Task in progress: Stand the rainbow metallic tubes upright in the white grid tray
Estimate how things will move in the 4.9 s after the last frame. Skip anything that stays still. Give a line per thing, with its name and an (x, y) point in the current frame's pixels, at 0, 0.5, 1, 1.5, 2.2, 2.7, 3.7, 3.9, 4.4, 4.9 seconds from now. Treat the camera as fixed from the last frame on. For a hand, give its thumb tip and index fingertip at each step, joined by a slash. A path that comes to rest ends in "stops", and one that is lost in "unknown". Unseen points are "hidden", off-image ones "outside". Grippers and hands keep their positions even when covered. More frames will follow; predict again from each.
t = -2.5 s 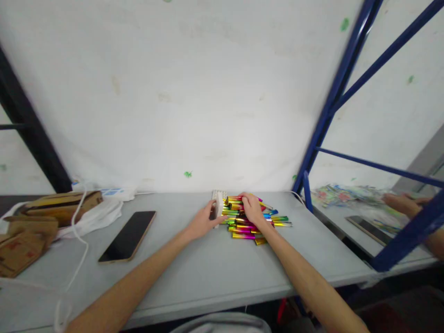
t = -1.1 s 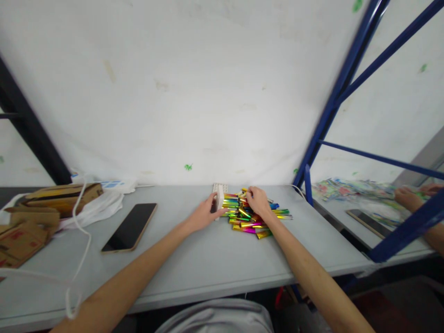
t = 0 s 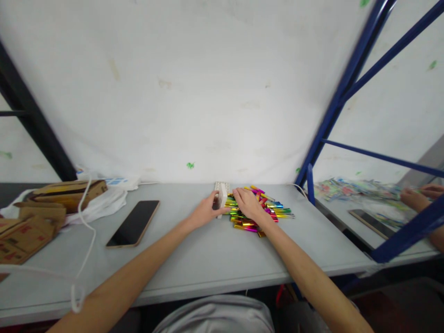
white grid tray: (223, 196) (226, 196) (232, 197) stops
left hand: (230, 210)/(224, 195) (235, 210)/(226, 196) (241, 209)/(232, 196) (239, 214)/(233, 195) (235, 213)/(231, 198) stops
right hand: (233, 191)/(234, 199) (240, 191)/(240, 199) (243, 191)/(242, 197) (236, 194)/(236, 202) (244, 190)/(245, 199) (237, 192)/(238, 199) (240, 196)/(239, 201) (239, 196)/(235, 198) (236, 195)/(238, 202) (234, 196)/(233, 200)

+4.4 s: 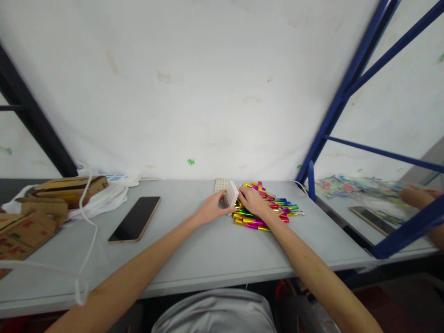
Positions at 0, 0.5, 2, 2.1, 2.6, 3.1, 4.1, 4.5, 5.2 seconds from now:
white grid tray: (232, 194) (231, 195) (221, 193) (217, 192) (222, 194) (204, 188) (196, 184) stops
left hand: (236, 210)/(230, 193) (236, 211)/(229, 193) (227, 205)/(221, 191) (224, 205)/(219, 189) (229, 207)/(225, 190) (210, 196)/(201, 173) unknown
right hand: (237, 192)/(239, 198) (235, 193)/(234, 196) (241, 187)/(244, 197) (241, 188)/(244, 197) (228, 204)/(225, 201) (237, 198)/(236, 197) (236, 196)/(233, 194) (234, 196)/(232, 195) (240, 190)/(240, 189)

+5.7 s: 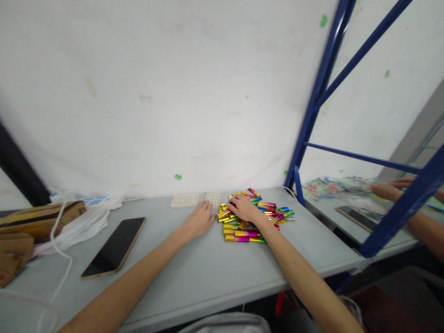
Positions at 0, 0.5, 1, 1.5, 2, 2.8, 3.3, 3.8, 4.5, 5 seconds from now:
white grid tray: (213, 200) (205, 211) (199, 219) (210, 223) (212, 223) (213, 221) (219, 221) (219, 222) stops
red and gold metallic tube: hidden hidden hidden hidden (247, 196) (233, 198) (229, 204) (228, 206) (209, 207) (207, 211)
left hand: (216, 213)/(217, 209) (202, 222)/(194, 224) (185, 229)/(191, 217) (201, 235)/(206, 221) (203, 235)/(206, 212) (206, 234)/(203, 219) (213, 234)/(210, 218) (211, 236)/(207, 216) stops
right hand: (227, 205)/(228, 206) (244, 191)/(244, 194) (250, 194)/(251, 199) (250, 196)/(250, 198) (248, 197)/(252, 200) (229, 194)/(234, 201) (226, 190)/(230, 208) (226, 196)/(232, 209) (209, 205)/(210, 204) (208, 209)/(208, 208)

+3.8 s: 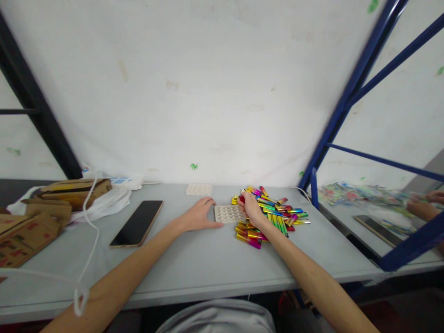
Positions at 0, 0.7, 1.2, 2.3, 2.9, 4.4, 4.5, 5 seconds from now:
red and gold metallic tube: (241, 200) (220, 199) stops
magenta and gold metallic tube: hidden hidden hidden hidden hidden (251, 189) (247, 192) (237, 201)
right hand: (240, 190)/(244, 204) (223, 196)/(223, 196) (221, 201)/(220, 199) (275, 175)/(270, 190) (262, 179)/(262, 192) (248, 182)/(248, 190) (243, 185)/(243, 191) (230, 198)/(237, 208)

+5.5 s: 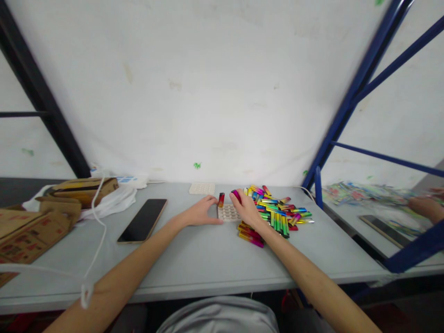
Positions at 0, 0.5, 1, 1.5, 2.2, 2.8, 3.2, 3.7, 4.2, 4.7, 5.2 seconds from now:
magenta and gold metallic tube: (237, 196) (228, 201) (223, 202) stops
green and gold metallic tube: hidden hidden hidden (260, 216) (260, 215) (248, 191) (241, 198) (242, 199) (237, 198) (232, 205) (223, 205)
right hand: (230, 195)/(234, 202) (226, 198)/(231, 209) (220, 204)/(224, 205) (247, 207)/(250, 208) (259, 217)/(259, 214) (243, 191)/(248, 196) (235, 193)/(236, 199) (234, 196)/(242, 207) (231, 197)/(236, 204) (229, 197)/(236, 208) (220, 206)/(225, 205)

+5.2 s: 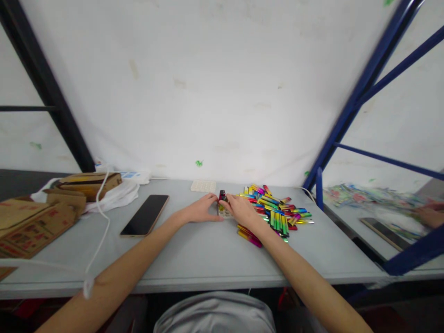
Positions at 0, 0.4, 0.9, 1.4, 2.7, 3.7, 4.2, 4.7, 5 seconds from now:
blue and gold metallic tube: hidden hidden hidden hidden (251, 190) (251, 186) (249, 185) (238, 197) (232, 204)
left hand: (223, 221)/(222, 205) (222, 221)/(221, 204) (214, 188)/(207, 199) (215, 189)/(203, 203) (220, 203)/(220, 196) (222, 220)/(219, 206) stops
right hand: (220, 204)/(225, 203) (249, 184)/(251, 197) (273, 178)/(269, 193) (263, 179)/(264, 193) (252, 193)/(250, 195) (254, 186)/(255, 183) (250, 179)/(249, 180) unknown

